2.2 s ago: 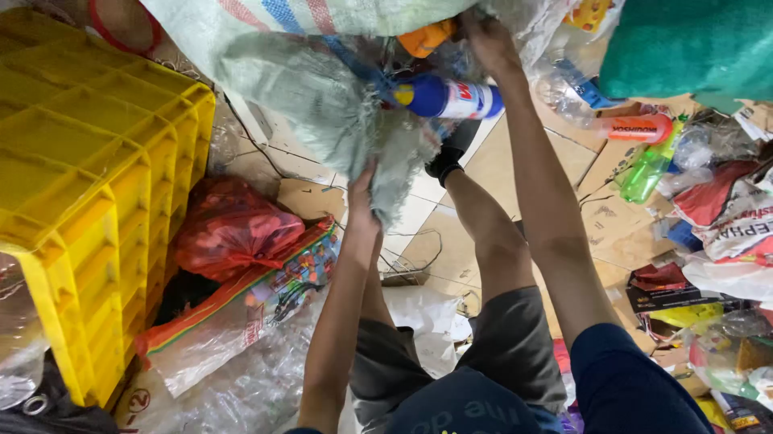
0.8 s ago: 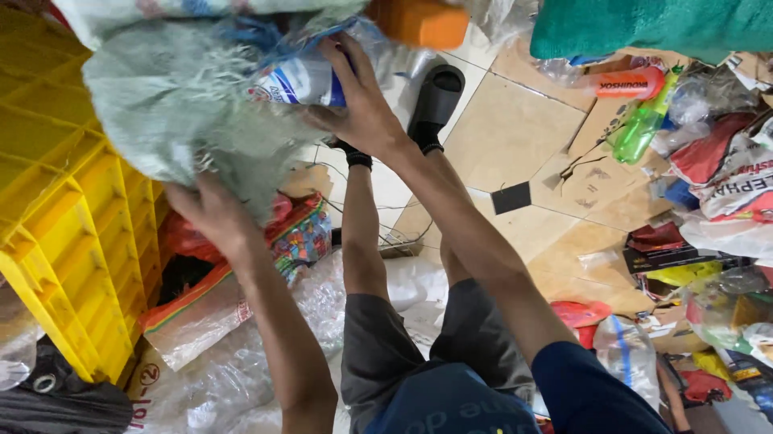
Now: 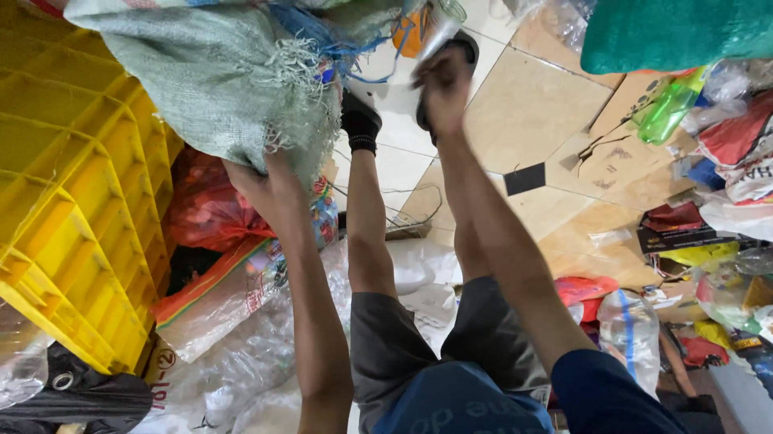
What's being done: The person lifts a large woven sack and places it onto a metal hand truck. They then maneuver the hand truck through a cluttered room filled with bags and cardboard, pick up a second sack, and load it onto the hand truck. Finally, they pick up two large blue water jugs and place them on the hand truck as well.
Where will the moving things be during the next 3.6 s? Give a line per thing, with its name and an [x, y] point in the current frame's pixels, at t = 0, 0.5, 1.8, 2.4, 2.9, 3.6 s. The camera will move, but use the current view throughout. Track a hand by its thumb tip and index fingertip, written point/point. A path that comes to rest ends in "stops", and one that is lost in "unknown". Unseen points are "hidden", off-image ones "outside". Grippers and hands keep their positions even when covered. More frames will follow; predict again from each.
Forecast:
pale woven sack with red and blue stripes: [230, 72] [221, 76] [244, 90] [253, 72] [279, 22] outside
orange plastic container: [411, 33] [404, 17] [421, 57] [425, 91] hidden hidden
left hand: [268, 146]/[231, 128] [254, 162]/[234, 157] [304, 178]/[283, 160] [338, 157]/[298, 141] [296, 198]/[281, 178] outside
right hand: [425, 72]/[432, 61] [420, 48]/[431, 20] [436, 74]/[461, 41] [457, 66]/[442, 57] [346, 83]/[366, 16] [435, 121]/[514, 63]

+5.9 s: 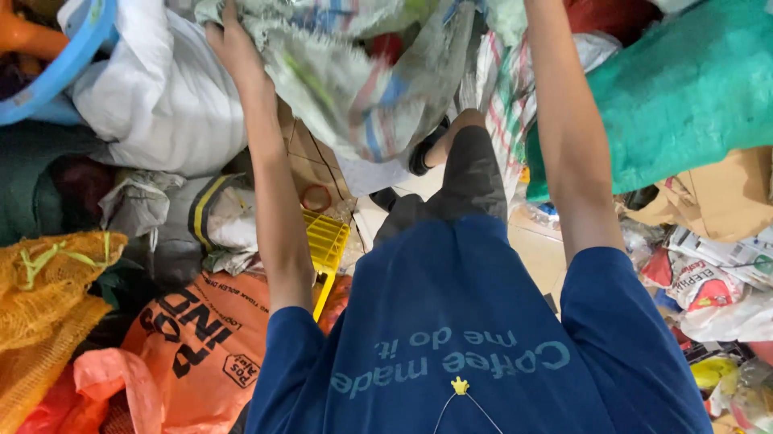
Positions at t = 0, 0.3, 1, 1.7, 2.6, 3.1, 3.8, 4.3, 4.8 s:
pale woven sack with red and blue stripes: [362, 66] [373, 14] outside outside outside outside outside outside outside
left hand: [226, 5]/[235, 13] outside outside outside outside outside outside outside outside/[272, 3]

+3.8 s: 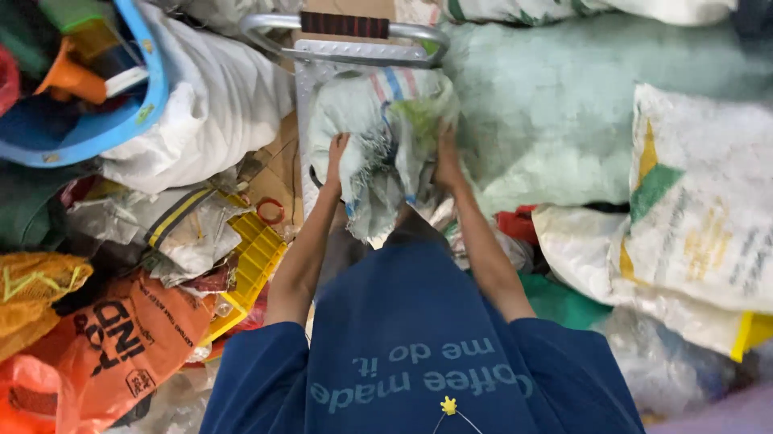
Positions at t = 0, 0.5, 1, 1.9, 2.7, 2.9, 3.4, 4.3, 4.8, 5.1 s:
pale woven sack with red and blue stripes: [380, 139] [372, 139] [343, 152] [398, 156] hidden hidden outside outside outside outside
left hand: [368, 150]/[361, 131] [368, 146]/[365, 131] [326, 183]/[312, 173] [322, 179]/[367, 172] outside unknown
right hand: [424, 163]/[448, 122] [364, 147]/[362, 125] [375, 165]/[372, 148] [455, 112]/[448, 78] unknown

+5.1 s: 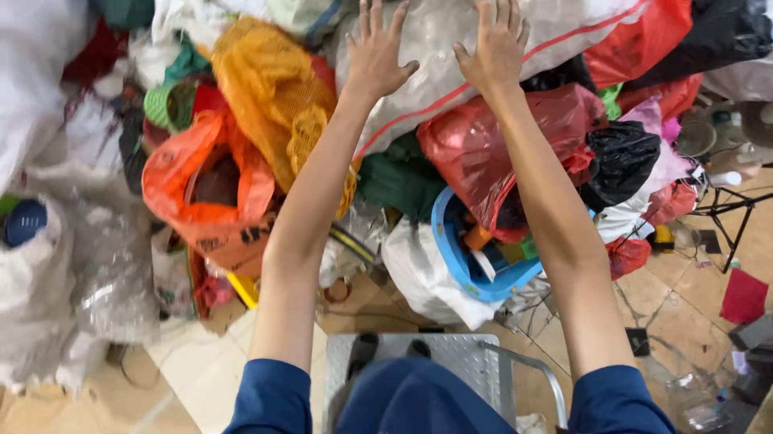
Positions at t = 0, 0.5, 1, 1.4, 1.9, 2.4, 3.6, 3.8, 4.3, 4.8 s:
metal platform hand truck: [441, 368] [441, 368] [441, 368] [441, 368] [449, 414] [443, 425] outside [403, 432] [420, 429] [408, 410]
left hand: [415, 70]/[402, 6] [349, 231]/[322, 193] [373, 310]/[367, 278] [459, 390]/[477, 353] outside/[522, 420] outside outside [498, 421]/[514, 425] outside outside
right hand: [455, 48]/[474, 8] [334, 202]/[339, 161] [374, 310]/[387, 274] [478, 397]/[518, 389] outside outside outside outside outside outside

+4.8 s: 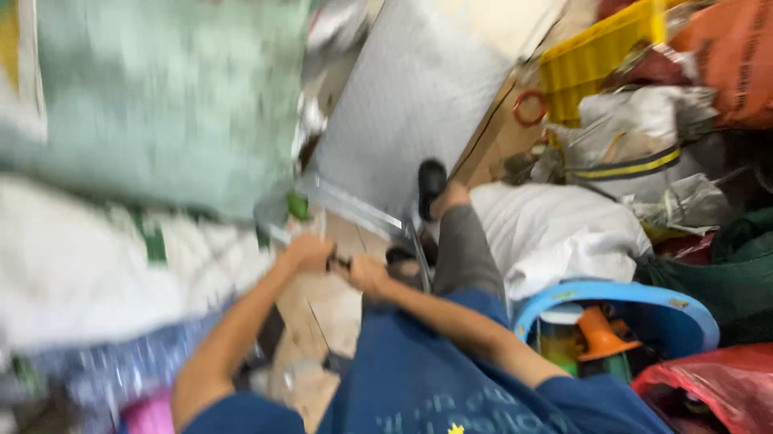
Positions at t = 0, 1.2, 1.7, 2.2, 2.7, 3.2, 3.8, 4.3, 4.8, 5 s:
metal platform hand truck: [405, 121] [461, 51] [475, 50] [457, 63] [462, 12] outside outside outside outside outside
left hand: [331, 262]/[324, 252] [434, 95]/[430, 81] [454, 103]/[448, 88] [404, 178]/[400, 172] [397, 139]/[392, 133] [451, 101]/[447, 92] outside outside outside outside
right hand: [333, 261]/[354, 270] [471, 111]/[475, 108] [486, 113]/[489, 110] [430, 189]/[437, 186] [426, 160]/[429, 157] [484, 103]/[487, 101] outside outside outside outside

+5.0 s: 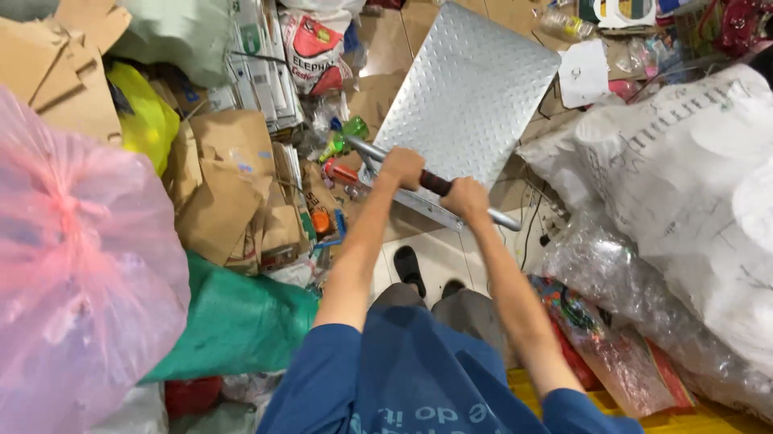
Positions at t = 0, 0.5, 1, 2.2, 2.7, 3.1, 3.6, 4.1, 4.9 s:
metal platform hand truck: [461, 115] [479, 75] [481, 54] [482, 44] [486, 36] [490, 33] [479, 29] stops
plain pale green full sack: [175, 34] [175, 34] [175, 34] [175, 34] [175, 34] [175, 34] [175, 34] [175, 34] [128, 11]
left hand: [410, 186]/[410, 179] [470, 141]/[470, 134] [470, 116]/[475, 106] [419, 58]/[419, 39] [439, 47]/[434, 19] [441, 55]/[435, 31] [300, 128]/[294, 126] [140, 26]/[125, 37] outside/[109, 40]
right hand: [443, 201]/[452, 197] [510, 148]/[514, 145] [506, 130]/[514, 125] [484, 81]/[488, 72] [505, 67]/[508, 56] [543, 74]/[548, 60] outside outside outside

